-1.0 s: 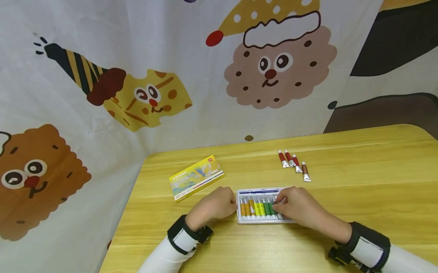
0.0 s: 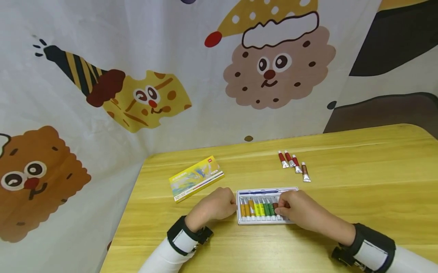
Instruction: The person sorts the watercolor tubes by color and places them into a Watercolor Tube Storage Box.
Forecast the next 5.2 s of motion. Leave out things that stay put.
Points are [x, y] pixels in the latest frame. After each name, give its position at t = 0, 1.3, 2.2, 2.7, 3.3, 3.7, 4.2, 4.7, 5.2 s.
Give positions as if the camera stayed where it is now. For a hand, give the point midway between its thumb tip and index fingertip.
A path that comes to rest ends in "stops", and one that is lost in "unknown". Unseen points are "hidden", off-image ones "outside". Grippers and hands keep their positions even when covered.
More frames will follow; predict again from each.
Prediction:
reddish brown paint tube: [305, 171] [305, 171] [305, 173] [305, 173] [309, 172] [310, 171] [304, 178] [288, 191] [283, 206]
right hand: [281, 215] [281, 215] [296, 186] [311, 176] [313, 178] [311, 176] [304, 183] [288, 195] [282, 206]

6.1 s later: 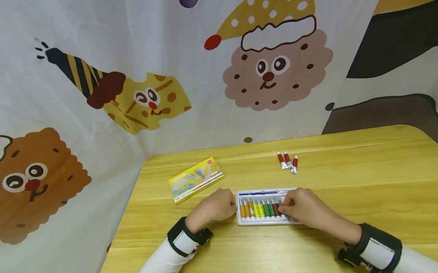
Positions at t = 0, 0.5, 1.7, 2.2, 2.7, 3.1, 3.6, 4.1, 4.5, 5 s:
crimson paint tube: [295, 164] [295, 164] [295, 164] [295, 164] [295, 164] [295, 164] [297, 166] [299, 168] [302, 170] [304, 170]
right hand: [284, 213] [285, 215] [285, 216] [284, 215] [295, 182] [303, 165] [303, 167] [304, 172] stops

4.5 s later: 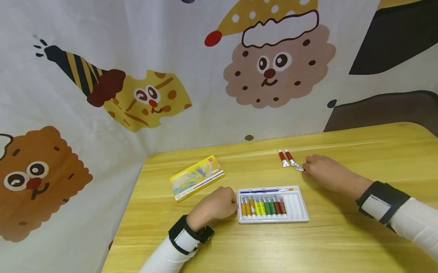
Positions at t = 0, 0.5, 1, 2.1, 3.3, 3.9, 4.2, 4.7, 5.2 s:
crimson paint tube: [303, 168] [305, 168] [302, 183] [287, 207] stops
right hand: [310, 173] [308, 172] [301, 186] [290, 208] [292, 211] stops

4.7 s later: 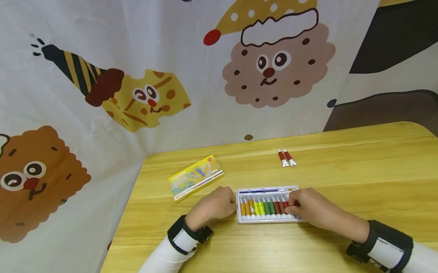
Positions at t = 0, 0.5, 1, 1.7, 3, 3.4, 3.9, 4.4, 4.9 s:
red paint tube: [289, 157] [289, 157] [289, 157] [288, 153] [293, 157] [300, 156] [302, 156] [305, 162] [299, 187]
right hand: [291, 214] [291, 213] [289, 173] [299, 160] [302, 157] [305, 161] [304, 160] [302, 168] [297, 189]

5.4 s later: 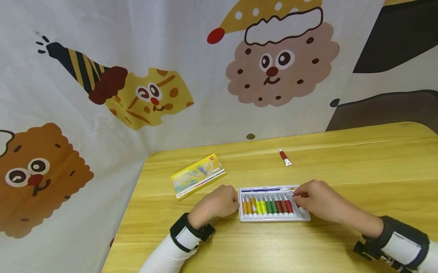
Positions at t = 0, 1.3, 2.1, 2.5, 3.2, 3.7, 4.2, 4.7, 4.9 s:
right hand: [296, 201] [300, 211] [297, 212] [298, 212] [295, 198] [291, 162] [291, 159] [298, 156] [293, 161]

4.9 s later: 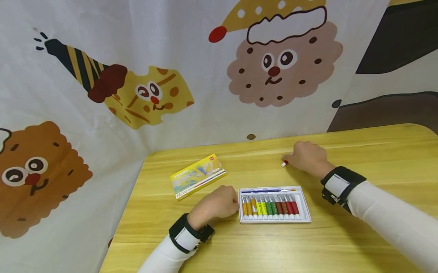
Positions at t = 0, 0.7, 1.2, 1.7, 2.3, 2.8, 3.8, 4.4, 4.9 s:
red paint tube: [287, 162] [291, 159] [297, 158] [299, 172] [301, 194] [300, 206] stops
right hand: [294, 162] [297, 162] [297, 162] [298, 173] [300, 195] [300, 204] [306, 214] stops

